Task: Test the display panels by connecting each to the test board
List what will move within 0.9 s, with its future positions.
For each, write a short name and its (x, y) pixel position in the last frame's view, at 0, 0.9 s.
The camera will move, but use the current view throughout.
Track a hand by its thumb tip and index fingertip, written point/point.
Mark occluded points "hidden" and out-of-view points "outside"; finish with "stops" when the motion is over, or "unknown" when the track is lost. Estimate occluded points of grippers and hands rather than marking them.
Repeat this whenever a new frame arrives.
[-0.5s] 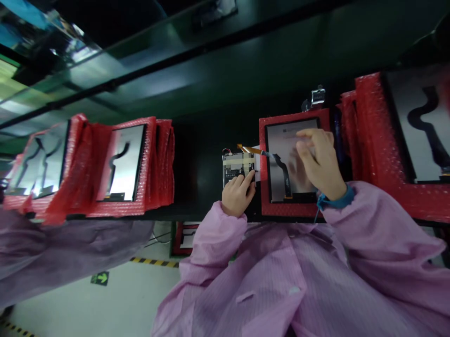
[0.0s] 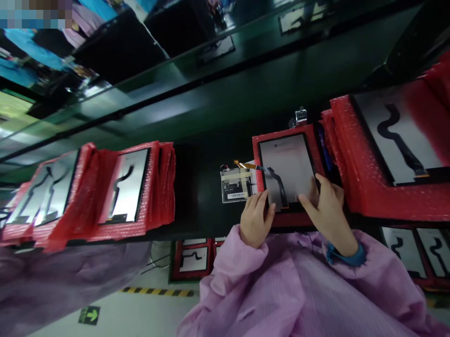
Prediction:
display panel with black flex cable: (288, 172) (236, 174)
left hand: (273, 204)/(271, 192) (228, 173)/(228, 150)
right hand: (303, 193)/(315, 175) (251, 219)/(247, 189)

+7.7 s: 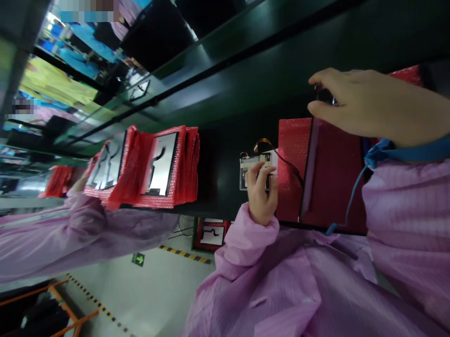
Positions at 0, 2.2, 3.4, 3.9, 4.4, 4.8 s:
display panel with black flex cable: (310, 164) (312, 162) (335, 171) (346, 152) (328, 158) (318, 161)
orange ribbon cable: (264, 141) (264, 141) (264, 141) (264, 141) (264, 141) (278, 143)
left hand: (273, 177)/(278, 168) (278, 176)/(287, 164) (291, 200)/(293, 183) (287, 197)/(290, 177) (285, 188)/(291, 179) (280, 147)/(281, 139)
right hand: (309, 106)/(310, 82) (327, 149)/(295, 127) (341, 152)/(331, 123) (383, 156)/(410, 121) unknown

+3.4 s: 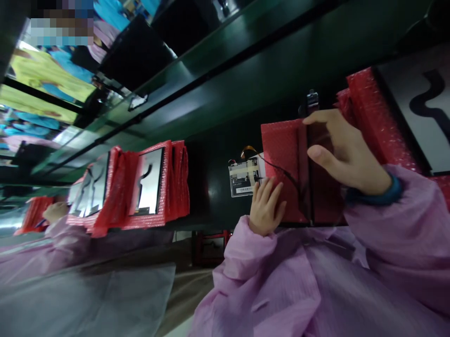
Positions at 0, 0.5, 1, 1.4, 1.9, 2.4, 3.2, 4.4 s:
display panel with black flex cable: (309, 168) (319, 150) (306, 156) (299, 160) (299, 160) (299, 160) (299, 160) (294, 162)
orange ribbon cable: (248, 149) (248, 149) (248, 149) (261, 148) (259, 156) (265, 159) (267, 160) (242, 142)
left hand: (280, 200)/(280, 184) (276, 197)/(276, 178) (272, 190)/(276, 180) (264, 150)/(264, 143) (257, 158)/(261, 156) (262, 161)/(263, 166) (263, 162)/(264, 167) (294, 203)/(286, 181)
right hand: (308, 151)/(299, 125) (348, 150)/(362, 118) unknown

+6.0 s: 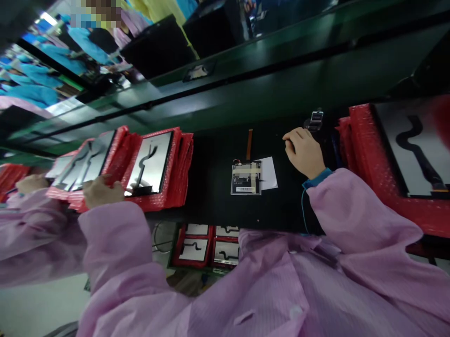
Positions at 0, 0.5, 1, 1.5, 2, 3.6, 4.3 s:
display panel with black flex cable: (418, 148) (418, 148) (418, 148) (418, 148) (418, 148) (308, 168) (300, 178)
red bubble wrap sleeve: (408, 164) (408, 164) (408, 164) (408, 164) (408, 164) (304, 179) (298, 182)
left hand: (124, 173)/(117, 181) (280, 199)/(287, 188) (306, 202)/(311, 193) (306, 200)/(306, 185) (311, 193)/(308, 193) (281, 178)/(279, 180) (278, 180)/(279, 178)
right hand: (290, 142)/(283, 141) (309, 133)/(319, 107) (311, 133)/(317, 110) (308, 136)/(315, 110) (359, 194)/(375, 175) (338, 195)/(340, 186) (324, 198)/(325, 191)

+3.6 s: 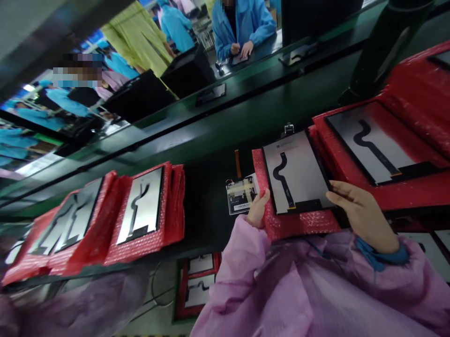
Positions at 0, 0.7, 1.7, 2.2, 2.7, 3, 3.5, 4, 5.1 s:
display panel with black flex cable: (295, 173) (290, 183) stops
blue marker pen: (314, 157) (314, 157) (311, 151) (324, 213) (321, 206) (319, 202) (327, 205) outside (358, 214)
blue pen cap: hidden hidden hidden (298, 229) (271, 220) (274, 217) (274, 217) (273, 219) (313, 234)
left hand: (272, 187)/(272, 190) (271, 190)/(271, 188) (289, 219)/(287, 206) (307, 235)/(304, 236) (276, 220)/(275, 227) (278, 216)/(277, 217) (278, 215)/(277, 217) (279, 216)/(276, 218) (316, 241)/(320, 231)
right hand: (323, 191)/(324, 183) (314, 197)/(313, 190) (313, 167)/(312, 161) (299, 223)/(302, 230) unknown

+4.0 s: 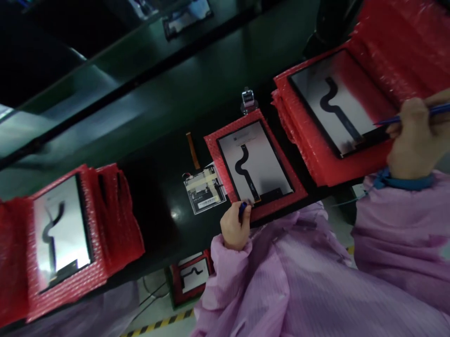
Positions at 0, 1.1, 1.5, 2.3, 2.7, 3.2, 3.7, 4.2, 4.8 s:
orange ribbon cable: (193, 151) (193, 151) (193, 151) (193, 151) (192, 143) (175, 141) (179, 151) (187, 155) (193, 157)
blue marker pen: (418, 114) (328, 193) (301, 197) (259, 112) (266, 125) stops
blue pen cap: (243, 210) (281, 227) (275, 227) hidden hidden hidden hidden hidden hidden
left hand: (248, 206)/(247, 206) (285, 231)/(289, 216) (282, 231)/(285, 213) (204, 171)/(204, 164) (199, 162)/(189, 147) (180, 149)/(184, 147) (180, 153)/(186, 152) (184, 156)/(196, 158) (189, 158)/(201, 163)
right hand: (404, 102)/(409, 113) (322, 190)/(316, 206) (278, 202)/(279, 214) (257, 132)/(257, 106) (243, 158)/(240, 131) (243, 176)/(232, 148) (243, 175)/(232, 149) (235, 173)/(237, 171) (237, 169)/(230, 145)

